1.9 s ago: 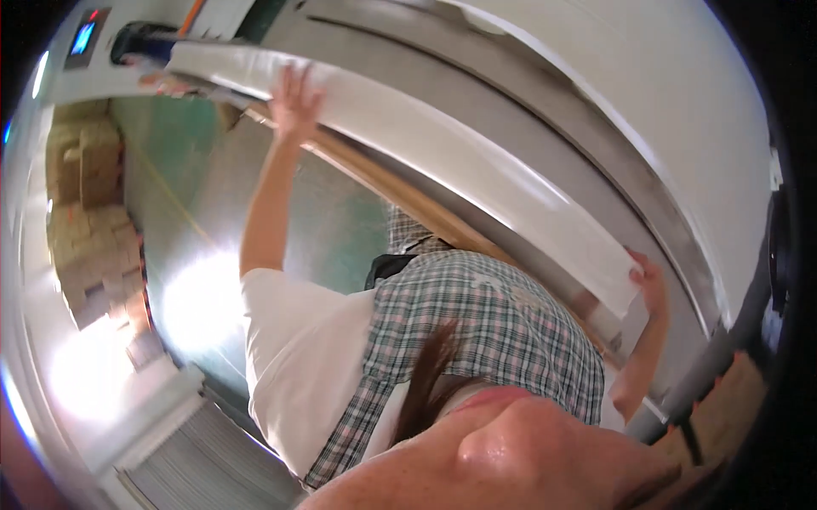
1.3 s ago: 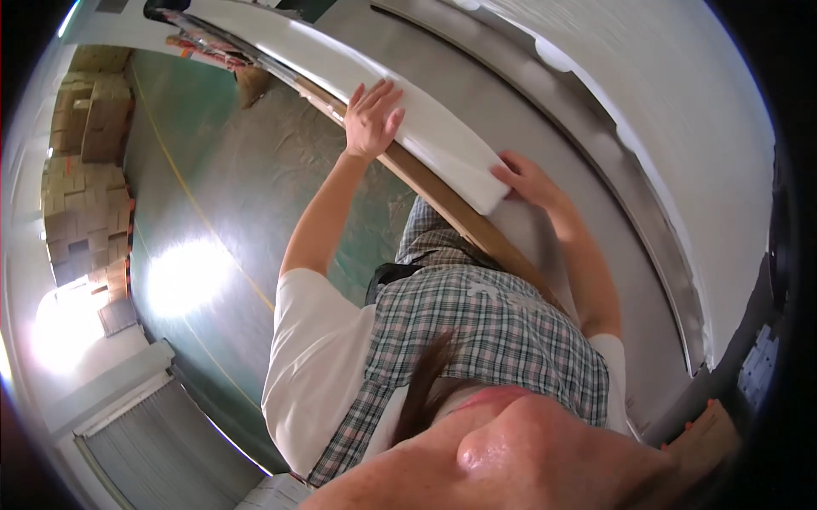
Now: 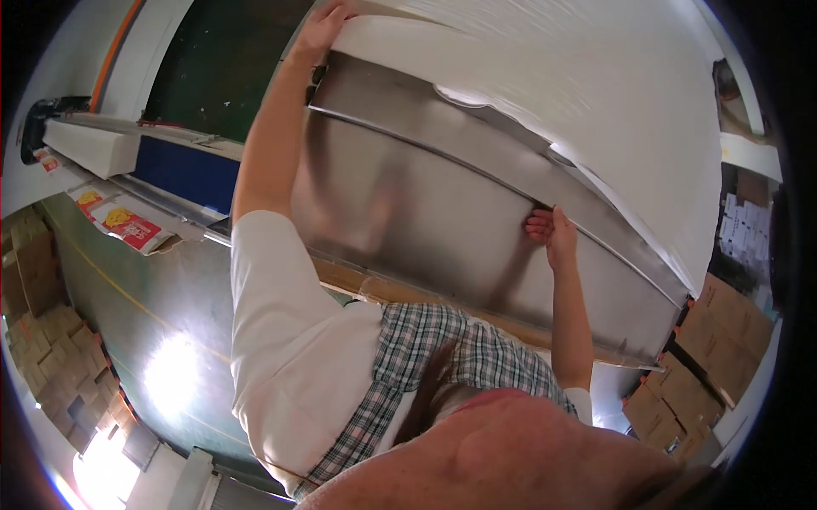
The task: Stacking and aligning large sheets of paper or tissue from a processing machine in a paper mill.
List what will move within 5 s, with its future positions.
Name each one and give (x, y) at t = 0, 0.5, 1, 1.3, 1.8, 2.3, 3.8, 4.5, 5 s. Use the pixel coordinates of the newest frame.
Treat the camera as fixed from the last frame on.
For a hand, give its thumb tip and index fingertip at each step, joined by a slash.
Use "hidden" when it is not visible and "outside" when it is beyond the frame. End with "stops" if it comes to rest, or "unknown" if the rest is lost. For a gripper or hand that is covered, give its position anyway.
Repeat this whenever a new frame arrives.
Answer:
long white paper bundle: hidden (549, 133) (577, 141) (613, 186) (621, 212) (644, 245) (576, 260) (510, 234) (487, 221)
long hinged metal flap: (504, 153) (530, 133) stops
left hand: (351, 6)/(358, 7) (471, 116)/(492, 69) (442, 89)/(464, 37) (407, 86)/(426, 32) (391, 69)/(406, 35) (327, 45)/outside (419, 220)/(419, 201) (289, 157)/(271, 140) (324, 158)/(320, 142)
right hand: (559, 205)/(537, 213) (545, 164)/(534, 160) (616, 165)/(618, 159) (659, 265)/(670, 232) (675, 286)/(686, 268) (702, 296)/(712, 289) (655, 281)/(653, 270) (554, 242)/(557, 235) (485, 183)/(497, 171)

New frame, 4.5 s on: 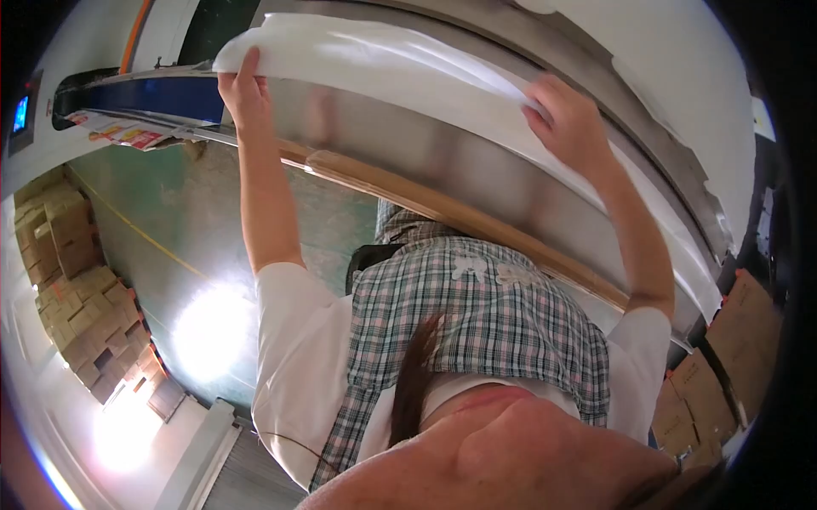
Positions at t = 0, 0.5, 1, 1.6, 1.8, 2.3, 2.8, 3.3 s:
long white paper bundle: (475, 99) (461, 92) (472, 82) (518, 121) (564, 155) (553, 155) (581, 169) (588, 175)
left hand: (255, 52)/(245, 44) (282, 46)/(277, 34) (247, 35)/(285, 30) (340, 28)/(336, 20) (316, 35)/(312, 40) (297, 70)/(292, 59) (319, 63)/(302, 56) (368, 65)/(343, 54)
right hand: (531, 109)/(533, 99) (438, 48)/(451, 38) (332, 64)/(325, 60) (369, 85)/(362, 76) (524, 136)/(523, 128) (660, 234)/(667, 228) (693, 251)/(699, 241) (707, 270)/(713, 258)

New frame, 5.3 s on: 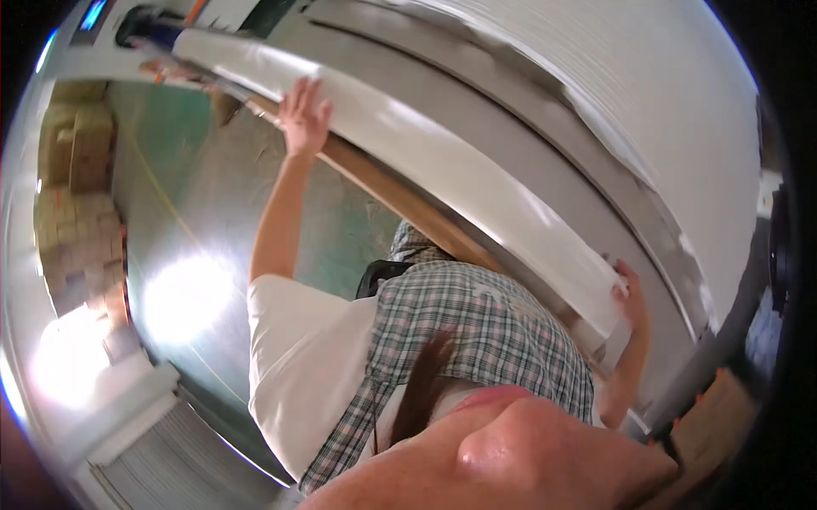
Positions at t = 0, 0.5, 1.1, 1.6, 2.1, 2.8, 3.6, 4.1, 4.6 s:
long white paper bundle: (421, 150) (313, 87) outside outside outside outside hidden hidden hidden
long white paper bundle: hidden hidden hidden hidden hidden (508, 28) (614, 141) (588, 115) (525, 182)
long hinged metal flap: (530, 99) (530, 99) (543, 112) (523, 113) (513, 118) (534, 115) stops
left hand: (330, 103)/(319, 81) (374, 111)/(370, 81) (372, 66)/(383, 70) outside outside (426, 17)/outside (357, 2)/outside outside (293, 39)/(298, 7)
right hand: (616, 283)/(621, 263) (472, 173)/(483, 163) (544, 100)/(518, 104) (545, 112)/(520, 117) (541, 120)/(515, 125) (525, 21)/(538, 34) (696, 304)/(712, 273) (727, 317)/(739, 307) (678, 374)/(693, 366)

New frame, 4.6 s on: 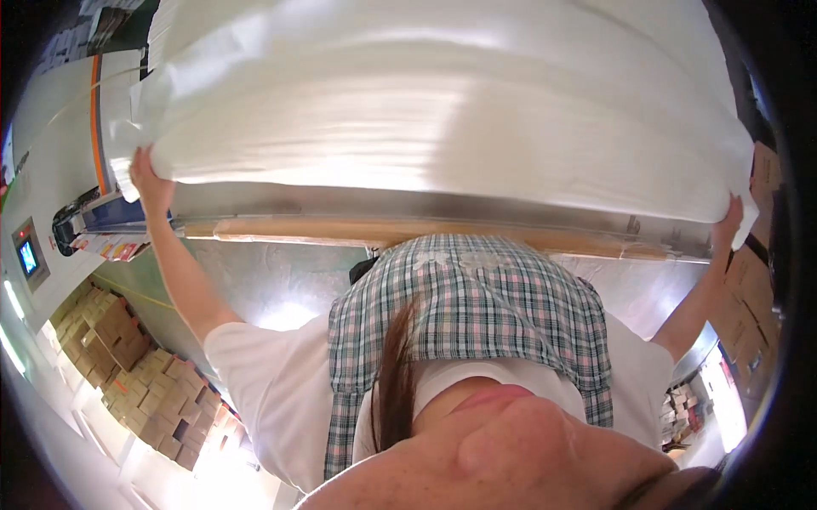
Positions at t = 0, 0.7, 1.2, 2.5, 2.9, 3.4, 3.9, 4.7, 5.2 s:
long white paper bundle: (434, 138) (439, 149) (431, 113) (366, 92) (442, 100) (448, 104) (458, 98) (360, 164) (209, 188)
left hand: (171, 162)/(151, 140) (189, 156)/(195, 135) (238, 119)/(237, 98) (160, 152)/(153, 143) (241, 86)/(239, 90) (200, 154)/(195, 149) (247, 130)/(236, 122) (292, 154)/(271, 134) (369, 176)/(344, 132)
right hand: (721, 204)/(732, 191) (697, 193)/(689, 162) (687, 137)/(684, 116) (377, 114)/(363, 106) (520, 118)/(511, 94) (617, 134)/(614, 117) (717, 172)/(722, 169) (590, 168)/(576, 146) (355, 144)/(365, 138)

